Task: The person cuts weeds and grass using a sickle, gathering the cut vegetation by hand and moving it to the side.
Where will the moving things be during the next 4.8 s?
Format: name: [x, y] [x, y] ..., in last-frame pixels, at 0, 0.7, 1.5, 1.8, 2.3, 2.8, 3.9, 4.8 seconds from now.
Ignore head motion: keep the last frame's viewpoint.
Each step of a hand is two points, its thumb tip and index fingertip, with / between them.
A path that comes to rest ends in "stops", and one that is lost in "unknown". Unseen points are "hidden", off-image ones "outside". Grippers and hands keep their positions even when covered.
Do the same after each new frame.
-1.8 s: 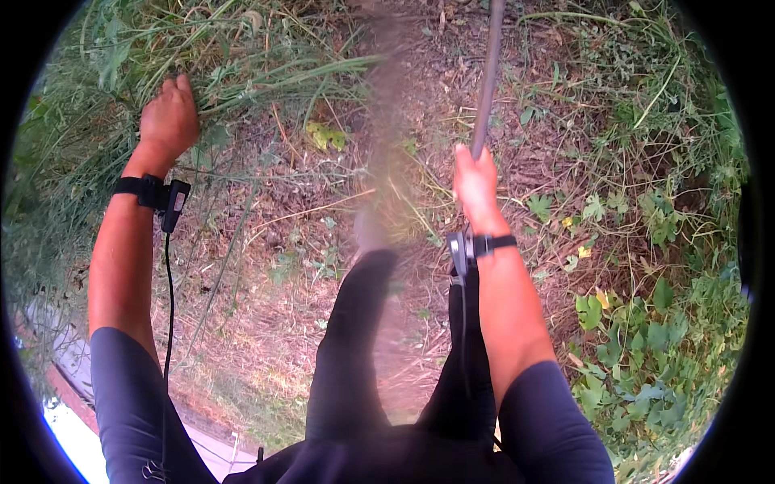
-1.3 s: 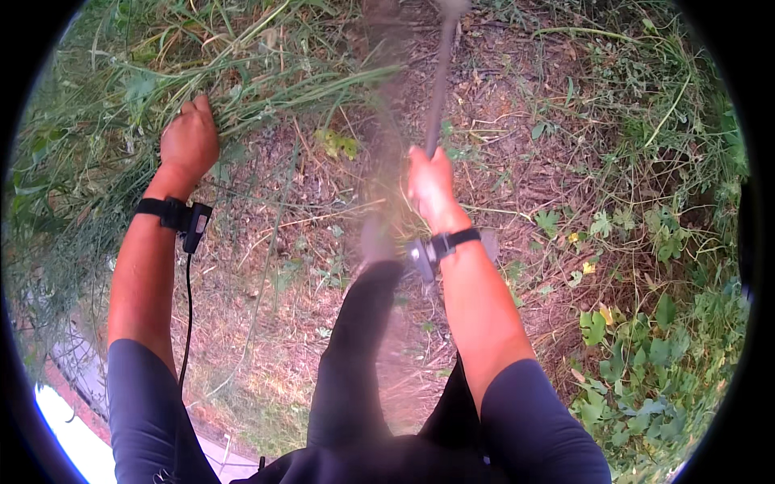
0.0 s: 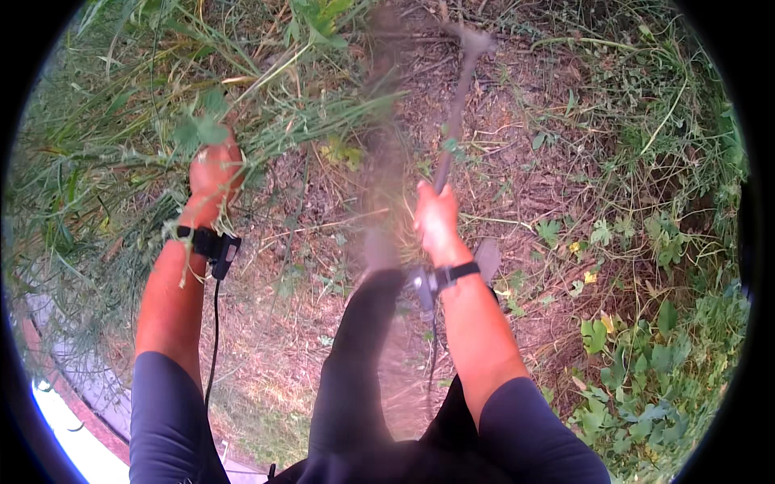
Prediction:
long-handled sickle: [458, 111] [527, 101] [514, 80] [391, 147] [475, 100] [380, 143] [606, 195] [685, 300]
bundle of long green weeds: [248, 136] [254, 144] [252, 156] [255, 153] [255, 154] [259, 157] [274, 239] [434, 393]
left hand: [226, 155]/[225, 137] [235, 156]/[231, 141] [234, 164]/[230, 150] [234, 165]/[231, 155] [235, 168]/[233, 159] [237, 176]/[236, 157] [264, 246]/[258, 208] [421, 417]/[409, 380]
right hand: [424, 180]/[425, 185] [462, 160]/[463, 167] [477, 131]/[463, 143] [395, 210]/[393, 217] [452, 156]/[447, 175] [368, 212]/[372, 219] [551, 278]/[554, 289] [623, 378]/[624, 380]

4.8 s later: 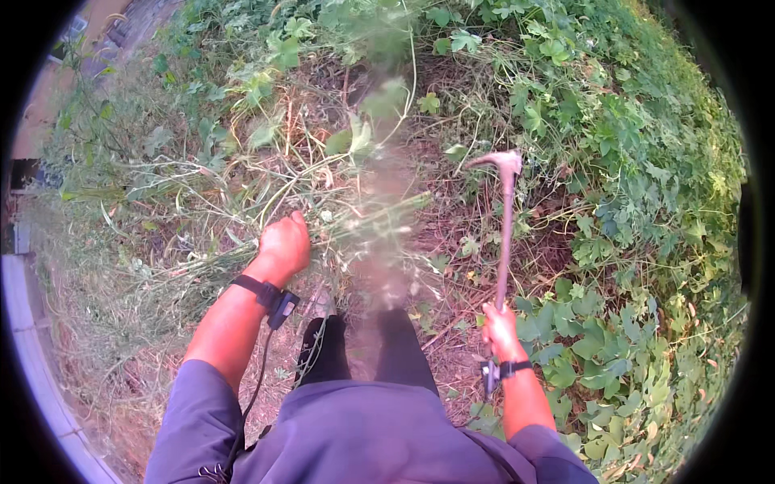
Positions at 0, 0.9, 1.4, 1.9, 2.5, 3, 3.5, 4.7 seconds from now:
long-handled sickle: [506, 230] [393, 153] [495, 316] [444, 346] [446, 425] [407, 471] outside outside
bundle of long green weeds: [297, 232] [290, 243] [238, 268] [233, 336] [242, 390] [234, 437] [260, 464] outside
left hand: [292, 245]/[288, 224] [276, 254]/[276, 231] [200, 307]/[194, 284] [209, 398]/[199, 390] [227, 453]/[217, 443] outside/[220, 483] outside outside
right hand: [485, 307]/[490, 311] [401, 208]/[406, 211] [463, 375]/[467, 378] [432, 404]/[438, 407] [430, 454]/[434, 456] outside outside outside

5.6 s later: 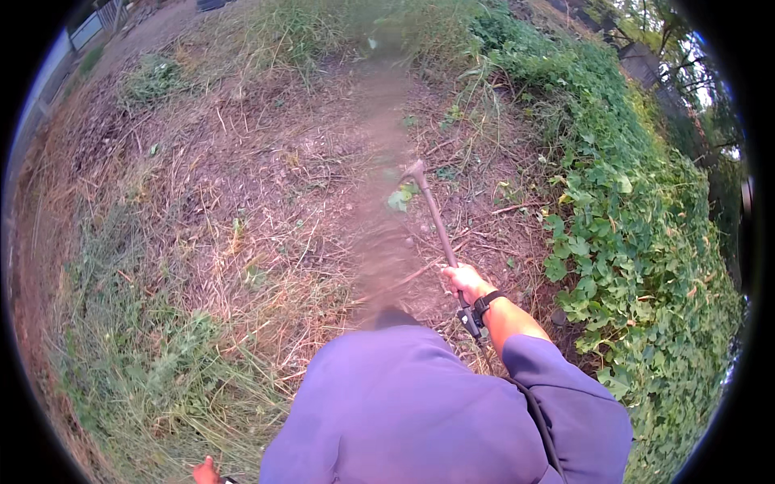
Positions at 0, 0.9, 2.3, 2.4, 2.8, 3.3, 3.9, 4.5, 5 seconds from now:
long-handled sickle: [435, 215] [512, 230] [525, 148] [525, 151] [517, 164] [510, 152] [513, 161] [528, 122] [498, 96]
tangled bunch of stalks and leafy vines: hidden hidden [444, 132] [444, 132] [444, 132] [446, 141] [455, 129] [470, 83] [446, 82]
left hand: [202, 456]/[200, 458] [292, 158]/[280, 156] [497, 96]/[487, 99] [503, 106]/[493, 109] [493, 124]/[481, 116] [479, 124]/[477, 127] [487, 111]/[481, 112] [489, 65]/[489, 66] [469, 63]/[465, 62]
right hand: [441, 269]/[446, 272] [498, 257]/[498, 261] [522, 159]/[524, 162] [524, 162]/[526, 166] [523, 174]/[524, 177] [517, 163]/[518, 167] [527, 172]/[527, 178] [522, 123]/[523, 125] [493, 97]/[494, 99]

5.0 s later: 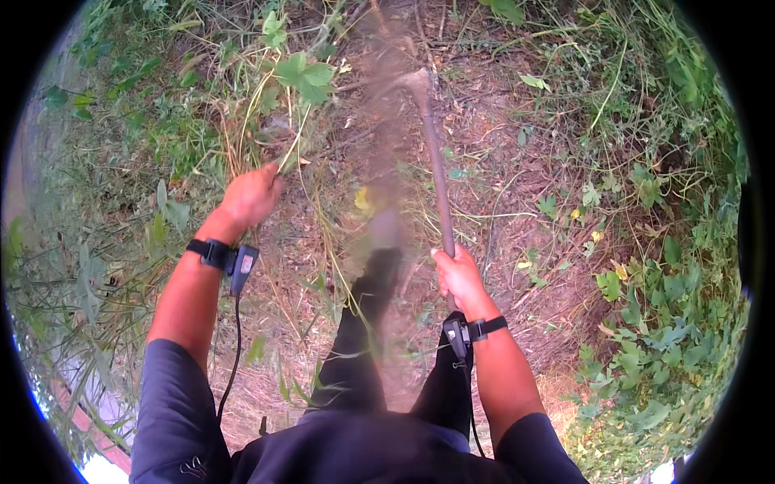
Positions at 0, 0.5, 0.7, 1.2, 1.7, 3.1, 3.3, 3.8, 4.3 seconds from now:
long-handled sickle: [437, 163] [470, 190] [456, 141] [475, 228] [369, 115] [398, 175] [417, 139] [243, 89] [421, 113]
tangled bunch of stalks and leafy vines: [293, 145] [327, 219] [314, 206] [337, 214] [307, 207] [282, 111] [269, 109] [282, 157] [327, 168]
left hand: [278, 179]/[269, 178] [282, 261]/[272, 257] [275, 278]/[268, 273] [270, 276]/[262, 273] [248, 276]/[241, 275] [256, 155]/[252, 130] [250, 158]/[253, 144] [261, 230]/[262, 229] [311, 318]/[301, 311]
right hand: [433, 249]/[439, 255] [477, 282]/[482, 287] [471, 252]/[478, 257] [505, 318]/[514, 320] [398, 210]/[411, 217] [426, 355]/[439, 354] [426, 324]/[436, 325] [326, 187]/[339, 182] [510, 248]/[522, 234]

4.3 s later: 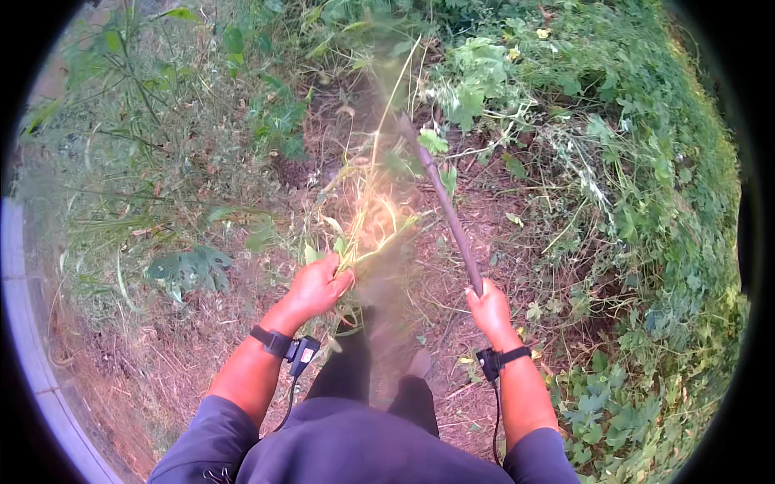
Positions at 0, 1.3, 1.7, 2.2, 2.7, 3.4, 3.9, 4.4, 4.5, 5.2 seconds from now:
long-handled sickle: [444, 203] [419, 462] outside outside outside outside outside outside outside outside
tangled bunch of stalks and leafy vines: [366, 218] [301, 367] [337, 437] [304, 465] outside outside outside outside outside outside
left hand: [350, 275]/[338, 275] outside/[289, 475] outside outside outside outside outside outside outside outside
right hand: [467, 290]/[476, 288] outside outside outside outside outside outside outside outside outside

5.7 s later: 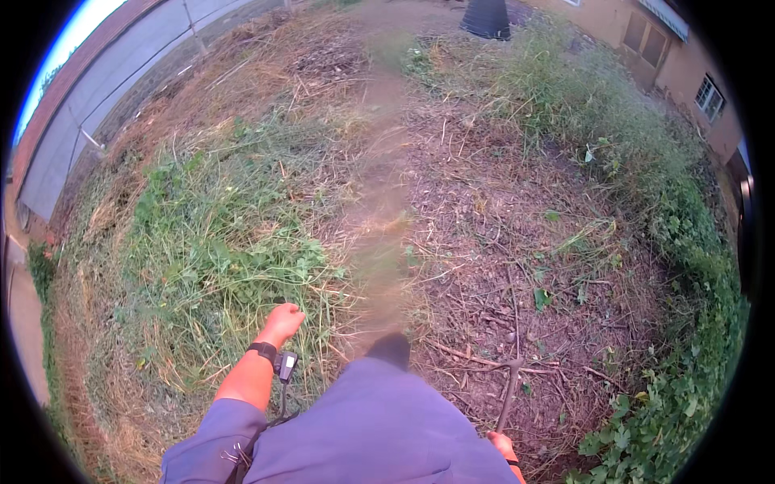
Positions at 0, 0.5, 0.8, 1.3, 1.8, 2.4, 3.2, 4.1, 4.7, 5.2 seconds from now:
long-handled sickle: [510, 397] [519, 398] [551, 366] [566, 339] [598, 341] [622, 319] [643, 270] [632, 265] [629, 298] [647, 311]
small bunch of yellow-green grass stalks: [581, 244] [581, 244] [581, 244] [581, 244] [581, 244] [581, 244] [581, 244] [599, 256] [609, 259] [602, 277]
left hand: [301, 314]/[295, 308] [362, 254]/[356, 249] [397, 206]/[392, 203] [434, 196]/[426, 196] [517, 198]/[508, 195] [568, 189]/[555, 185] [622, 210]/[611, 197] [607, 261]/[601, 256] [619, 251]/[615, 251] [622, 254]/[620, 252]
right hand: [489, 430]/[491, 436] [493, 423]/[492, 428] [516, 396]/[519, 401] [540, 364]/[540, 370] [579, 357]/[579, 359] [609, 329]/[610, 334] [646, 287]/[646, 291] [638, 287]/[639, 289] [643, 318]/[643, 320] [650, 320]/[650, 323]

